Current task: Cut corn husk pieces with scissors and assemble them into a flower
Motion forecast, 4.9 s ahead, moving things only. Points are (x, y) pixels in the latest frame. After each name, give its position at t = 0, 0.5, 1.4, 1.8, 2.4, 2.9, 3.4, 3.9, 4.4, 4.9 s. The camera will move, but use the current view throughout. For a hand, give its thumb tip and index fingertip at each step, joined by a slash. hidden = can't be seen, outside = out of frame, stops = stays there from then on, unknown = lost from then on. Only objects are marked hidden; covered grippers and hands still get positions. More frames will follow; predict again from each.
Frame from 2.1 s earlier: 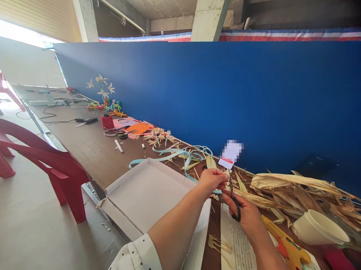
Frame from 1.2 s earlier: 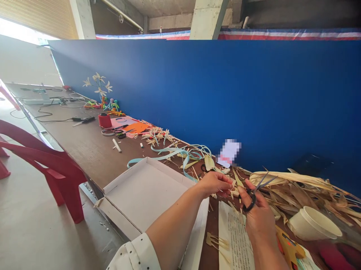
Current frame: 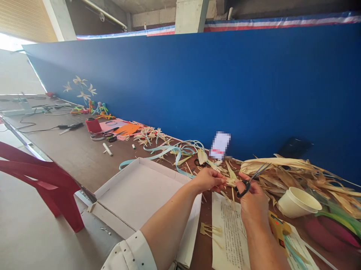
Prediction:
black-handled scissors: (250, 181) (243, 181) (236, 183) (225, 186) (225, 186) (225, 186) (249, 183) (261, 182) (256, 182) (248, 181)
small corn husk piece: (230, 181) (226, 179) (225, 175) (218, 168) (219, 170) (219, 169) (225, 182) (223, 188) (226, 184) (230, 179)
left hand: (231, 181)/(227, 183) (226, 171)/(223, 174) (227, 172)/(223, 174) (219, 169)/(218, 170) (218, 170)/(217, 171) (219, 170)/(218, 171) (220, 181)/(220, 182) (221, 190)/(221, 193) (223, 194)/(222, 194) (226, 177)/(223, 180)
right hand: (236, 179)/(240, 173) (230, 178)/(233, 172) (224, 179)/(224, 173) (218, 182)/(222, 197) (217, 183)/(221, 197) (217, 184)/(218, 194) (238, 176)/(237, 176) (250, 176)/(248, 174) (246, 175)/(244, 174) (235, 179)/(243, 171)

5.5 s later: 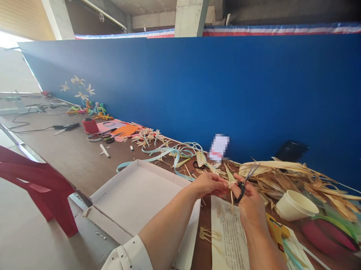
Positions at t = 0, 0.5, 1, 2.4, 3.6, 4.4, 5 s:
black-handled scissors: (244, 184) (247, 185) (244, 184) (226, 188) (230, 186) (224, 189) (222, 188)
small corn husk piece: (228, 184) (229, 185) (226, 182) (220, 170) (221, 174) (217, 168) (219, 171)
left hand: (232, 186)/(229, 186) (230, 187)/(225, 187) (225, 176)/(221, 178) (222, 171)/(219, 172) (222, 172)/(217, 171) (218, 166)/(214, 168) (223, 170)/(221, 171)
right hand: (230, 182)/(236, 173) (233, 181)/(238, 174) (230, 181)/(236, 174) (219, 183)/(221, 197) (220, 184)/(220, 177) (215, 185)/(214, 180) (212, 187)/(211, 182)

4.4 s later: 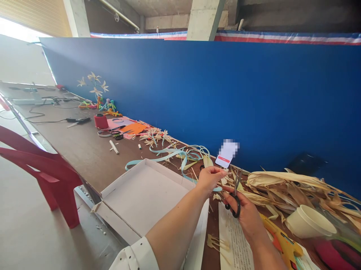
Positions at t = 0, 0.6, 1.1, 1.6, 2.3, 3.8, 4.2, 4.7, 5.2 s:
black-handled scissors: (235, 197) (232, 196) (232, 197) (231, 197) (232, 197) (261, 196) (261, 197) (259, 196) (235, 196)
small corn husk piece: (228, 175) (229, 178) (227, 176) (226, 176) (226, 175) (238, 192) (242, 194) (241, 193) (229, 177)
left hand: (229, 173)/(224, 174) (234, 177)/(232, 178) (231, 175)/(228, 176) (229, 176)/(228, 176) (230, 175)/(228, 176) (234, 189)/(235, 187) (241, 196)/(240, 192) (239, 194)/(237, 192) (232, 177)/(228, 179)
right hand: (225, 192)/(223, 187) (223, 194)/(220, 189) (223, 194)/(219, 189) (222, 195)/(219, 191) (222, 194)/(220, 190) (246, 190)/(251, 184) (245, 189)/(252, 184) (245, 188)/(251, 184) (229, 192)/(224, 187)

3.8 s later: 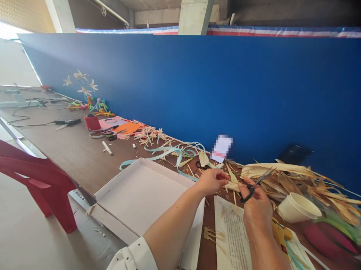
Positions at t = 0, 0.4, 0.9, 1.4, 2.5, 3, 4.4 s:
black-handled scissors: (253, 187) (254, 188) (252, 187) (230, 189) (227, 191) (226, 191) (253, 187)
small corn husk piece: (232, 184) (236, 186) (235, 186) (223, 171) (219, 174) (219, 174) (235, 186)
left hand: (229, 183)/(229, 180) (235, 189)/(234, 184) (233, 186)/(231, 185) (225, 171)/(222, 173) (223, 173)/(219, 175) (223, 173)/(220, 175) (231, 189)/(228, 189)
right hand: (239, 182)/(245, 176) (238, 181)/(245, 176) (238, 181)/(244, 176) (223, 185)/(219, 181) (219, 188)/(214, 186) (219, 188)/(214, 186) (237, 182)/(243, 176)

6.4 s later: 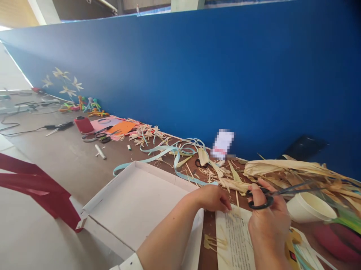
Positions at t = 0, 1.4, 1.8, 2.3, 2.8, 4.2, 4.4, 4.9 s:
black-handled scissors: (270, 194) (253, 189) (249, 189) (233, 192) (234, 190) (273, 195) (272, 195) (266, 195)
small corn husk piece: hidden (234, 188) (233, 183) (227, 177) (223, 175) hidden hidden (232, 197)
left hand: (228, 212)/(231, 211) (236, 188)/(233, 188) (234, 187)/(229, 187) (230, 179)/(224, 177) (226, 177)/(223, 175) (224, 222)/(226, 221) (223, 222)/(224, 222) (231, 205)/(230, 202)
right hand: (253, 185)/(260, 180) (237, 186)/(240, 177) (235, 186)/(238, 177) (223, 187)/(221, 188) (224, 187)/(223, 183) (259, 185)/(261, 180) (257, 184)/(259, 180) (252, 184)/(255, 179)

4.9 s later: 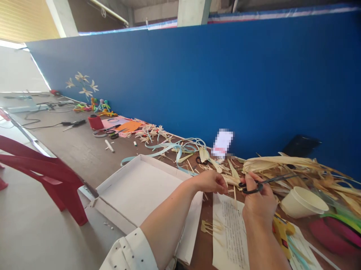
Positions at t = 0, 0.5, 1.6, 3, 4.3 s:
black-handled scissors: (260, 184) (243, 180) stops
small corn husk piece: (228, 187) (229, 179) stops
left hand: (227, 194)/(227, 191) (230, 182)/(225, 178) (230, 180)/(226, 176) (231, 180)/(225, 179) (231, 177)/(227, 178)
right hand: (247, 174)/(251, 171) (231, 176)/(235, 168) (229, 176)/(235, 168) stops

